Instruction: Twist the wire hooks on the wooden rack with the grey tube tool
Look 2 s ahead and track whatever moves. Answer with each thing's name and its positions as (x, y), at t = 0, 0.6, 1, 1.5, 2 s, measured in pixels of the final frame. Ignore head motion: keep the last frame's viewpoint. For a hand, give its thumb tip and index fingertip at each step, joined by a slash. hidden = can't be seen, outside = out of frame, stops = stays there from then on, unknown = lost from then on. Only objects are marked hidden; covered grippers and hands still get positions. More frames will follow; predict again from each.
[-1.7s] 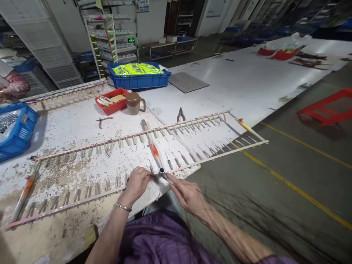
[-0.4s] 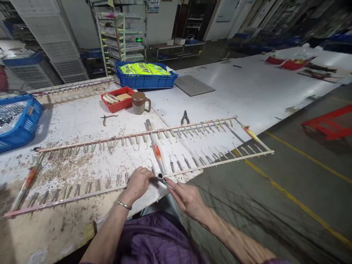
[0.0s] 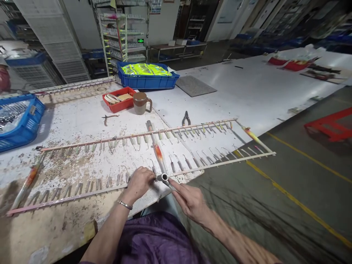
grey T-shaped tube tool: (165, 180) (164, 183) (164, 179) (174, 172) (171, 171)
right hand: (175, 191)/(168, 178) (176, 192)/(168, 181) (176, 191)/(168, 179) (178, 189)/(172, 175) (181, 185)/(175, 173)

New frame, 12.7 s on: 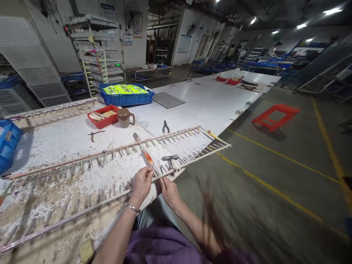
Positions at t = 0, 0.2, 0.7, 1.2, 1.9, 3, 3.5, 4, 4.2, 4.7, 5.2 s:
grey T-shaped tube tool: (171, 158) (171, 158) (171, 158) (171, 158) (170, 159) (165, 179) (171, 173) (162, 180) (166, 175) (164, 179) (168, 173)
left hand: (151, 172)/(153, 174) (151, 172)/(153, 174) (150, 173)/(151, 175) (150, 173)/(152, 175) (151, 178)/(155, 179) (151, 179)/(154, 182) stops
right hand: (157, 177)/(160, 186) (160, 174)/(157, 185) (158, 175)/(158, 185) (161, 174)/(157, 185) (169, 167)/(172, 164) (170, 187)/(165, 177) (173, 186)/(167, 176) (169, 188)/(163, 180) (170, 186)/(163, 176) (172, 185)/(165, 177) (173, 183)/(166, 175)

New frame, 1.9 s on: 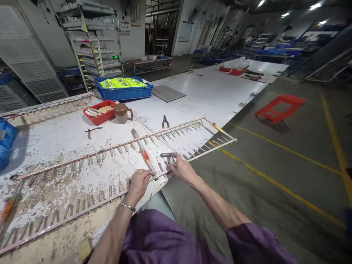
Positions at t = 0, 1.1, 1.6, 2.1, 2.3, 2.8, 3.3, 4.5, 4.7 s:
grey T-shaped tube tool: (169, 156) (163, 177) (169, 172) (160, 178) (164, 173) (162, 177) (167, 171) (162, 175) (167, 173)
right hand: (168, 163)/(171, 160) (169, 185)/(163, 174) (172, 184)/(165, 174) (167, 186)/(162, 177) (169, 184)/(162, 174) (170, 183)/(164, 175) stops

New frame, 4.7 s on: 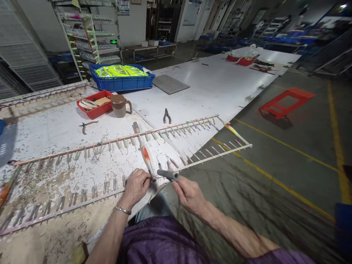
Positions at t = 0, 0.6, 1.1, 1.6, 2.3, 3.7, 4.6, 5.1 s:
right hand: (172, 182)/(165, 174) (174, 181)/(167, 169) (174, 181)/(167, 173) (179, 186)/(170, 174) (175, 185)/(168, 176) (178, 185)/(175, 177) (174, 186)/(170, 176) (171, 185)/(167, 175)

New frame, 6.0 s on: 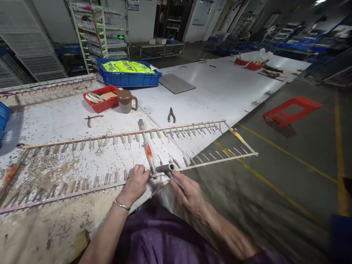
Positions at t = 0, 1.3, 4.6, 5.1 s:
grey T-shaped tube tool: (167, 170) (164, 172) hidden (192, 169)
left hand: (141, 177)/(148, 178) (140, 176)/(148, 178) (165, 165)/(166, 164) (169, 168)/(170, 170)

